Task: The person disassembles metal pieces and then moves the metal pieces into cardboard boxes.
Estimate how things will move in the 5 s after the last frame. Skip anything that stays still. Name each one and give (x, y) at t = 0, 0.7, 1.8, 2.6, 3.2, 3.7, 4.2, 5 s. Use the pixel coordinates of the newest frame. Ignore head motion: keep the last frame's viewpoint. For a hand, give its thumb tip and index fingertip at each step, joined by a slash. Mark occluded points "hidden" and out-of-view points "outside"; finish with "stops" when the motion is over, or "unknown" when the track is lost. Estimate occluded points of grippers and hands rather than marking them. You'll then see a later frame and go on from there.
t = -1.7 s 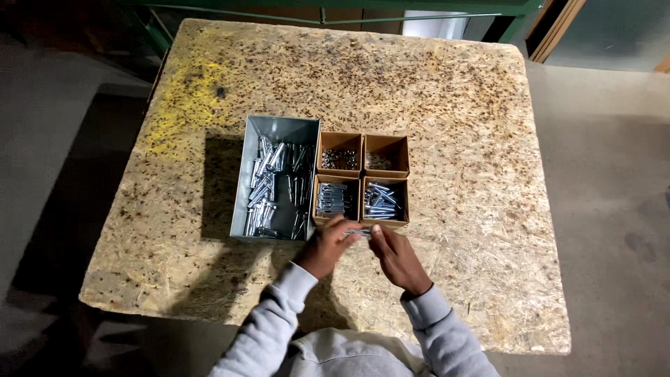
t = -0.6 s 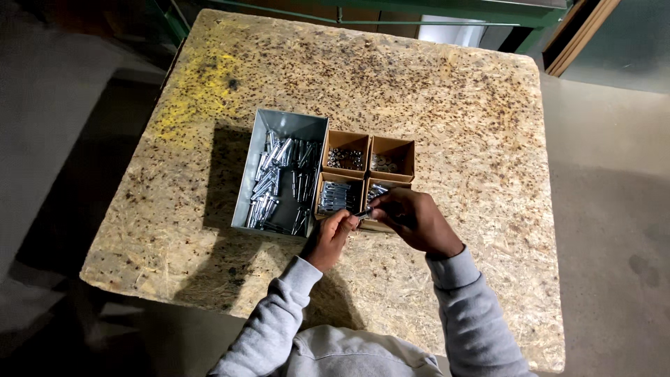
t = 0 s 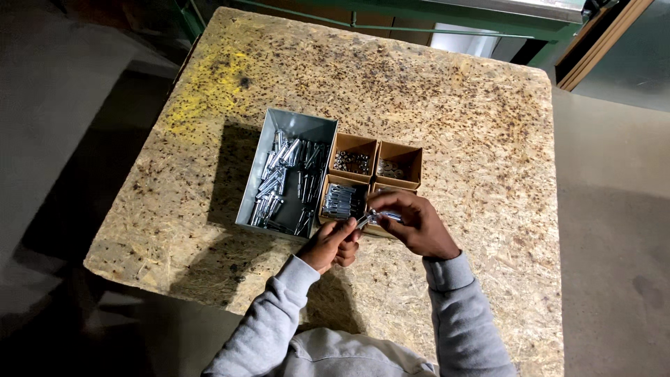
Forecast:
silver anchor bolt: (362, 221) (341, 220) (349, 221) (349, 225) (332, 227) (315, 229) (390, 217) hidden
left hand: (356, 219)/(357, 240) (338, 218)/(336, 242) (348, 219)/(349, 236) (344, 223)/(350, 242) (324, 228)/(339, 239) (309, 229)/(327, 238) (343, 227)/(358, 228) (269, 196)/(275, 198)
right hand: (369, 221)/(366, 208) (388, 183)/(469, 177) (351, 223)/(360, 178) (375, 168)/(391, 157) (401, 189)/(417, 181) (348, 212)/(355, 187) (388, 216)/(393, 214) (399, 251)/(406, 251)

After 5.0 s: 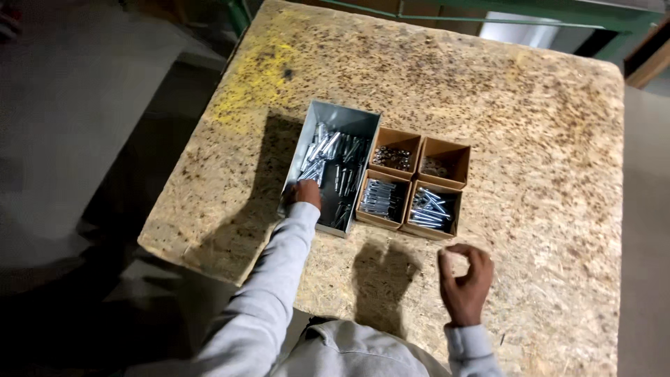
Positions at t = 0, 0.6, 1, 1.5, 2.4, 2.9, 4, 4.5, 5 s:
silver anchor bolt: hidden (398, 235) (403, 232) (404, 226) (368, 196) (388, 202) (375, 212) hidden hidden
left hand: (308, 186)/(313, 188) (393, 239)/(398, 230) (400, 233)/(402, 225) (402, 228)/(402, 220) (367, 198)/(367, 194) (385, 203)/(386, 200) (380, 223)/(383, 216) (341, 171)/(336, 172) (333, 152)/(332, 152)
right hand: (441, 251)/(449, 251) (408, 234)/(395, 253) (428, 232)/(424, 239) (417, 231)/(420, 218) (393, 154)/(402, 157) (411, 192)/(410, 189) (380, 212)/(381, 205) (447, 227)/(452, 221) (418, 202)/(422, 203)

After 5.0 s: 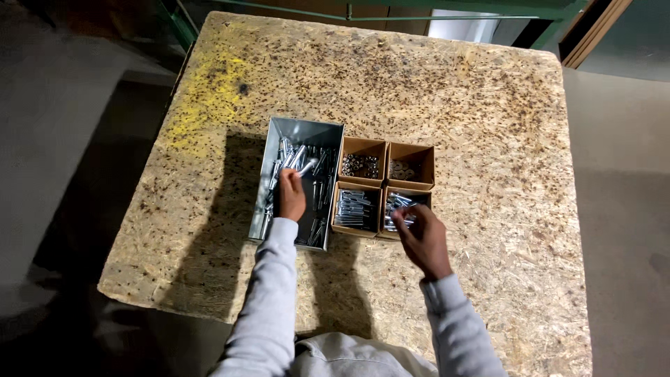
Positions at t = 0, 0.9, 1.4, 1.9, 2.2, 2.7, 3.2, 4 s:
silver anchor bolt: (306, 168) (368, 187) (369, 188) (365, 196) (367, 197) (351, 198) (337, 207) (354, 209)
silver metal sleeve: (306, 168) (367, 187) (368, 188) (365, 196) (365, 195) (350, 198) (336, 208) (354, 209)
small steel washer: hidden (381, 186) (382, 187) (375, 191) (375, 190) (360, 192) (344, 201) (368, 205)
left hand: (297, 171)/(296, 170) (352, 182)/(358, 187) (353, 183)/(359, 186) (354, 195)/(353, 194) (352, 192)/(352, 189) (343, 196)/(341, 197) (328, 209)/(329, 212) (347, 209)/(345, 213)
right hand: (387, 215)/(391, 216) (389, 175)/(390, 195) (381, 189)/(385, 186) (379, 207)/(389, 175) (381, 202)/(380, 188) (389, 189)/(391, 172) (364, 173)/(381, 143) (365, 213)/(378, 178)

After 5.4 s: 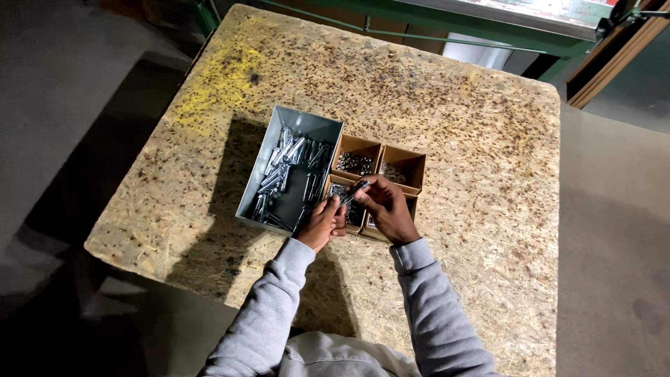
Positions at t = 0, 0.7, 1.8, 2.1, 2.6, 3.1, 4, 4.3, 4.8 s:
silver anchor bolt: (347, 198) (342, 191) (318, 184) (348, 189) hidden hidden hidden hidden hidden
silver anchor bolt: hidden hidden hidden hidden hidden hidden (335, 224) (336, 224) (350, 224)
silver metal sleeve: (353, 192) (366, 187) hidden hidden hidden hidden hidden hidden hidden
silver metal sleeve: hidden hidden hidden hidden hidden hidden (334, 223) (335, 224) (350, 224)
left hand: (340, 195)/(345, 211) (330, 190)/(341, 190) (302, 187)/(304, 185) (334, 187)/(333, 186) (320, 168)/(334, 162) (304, 190)/(303, 192) (327, 222)/(338, 218) (325, 226)/(336, 225) (345, 224)/(350, 221)
right hand: (349, 193)/(349, 184) (384, 184)/(380, 178) (380, 187)/(372, 184) (474, 216)/(448, 199) (505, 242)/(475, 215) (427, 259)/(413, 256) (349, 215)/(347, 241) (349, 229)/(351, 223) (354, 217)/(361, 226)

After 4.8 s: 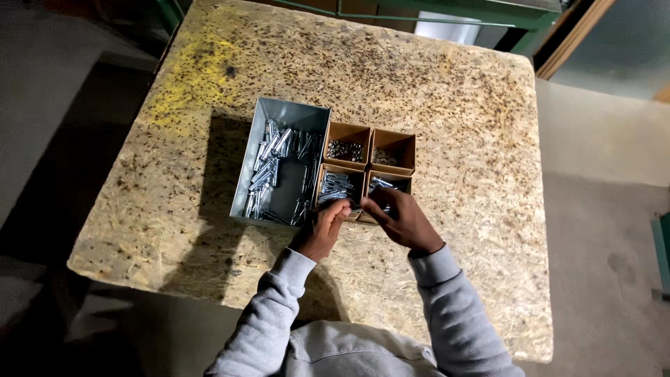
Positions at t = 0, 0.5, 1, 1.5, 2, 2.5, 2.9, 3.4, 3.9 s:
silver anchor bolt: (355, 208) (368, 207) (329, 185) (350, 188) (352, 175) (327, 194) (344, 192) (394, 192) (397, 197)
silver metal sleeve: (353, 208) (362, 206) (329, 186) (350, 188) (353, 175) (356, 184) hidden hidden hidden
left hand: (349, 209)/(353, 205) (358, 207)/(358, 209) (322, 185)/(333, 192) (346, 184)/(345, 193) (350, 173)/(356, 182) (320, 194)/(323, 200) (335, 197)/(338, 194) (294, 173)/(293, 179) (280, 172)/(278, 171)
right hand: (359, 201)/(366, 209) (384, 205)/(381, 196) (368, 133)/(366, 141) (362, 183)/(367, 163) (404, 140)/(407, 143) (367, 169)/(368, 172) (356, 182)/(355, 192) (400, 186)/(400, 210) (390, 213)/(390, 224)

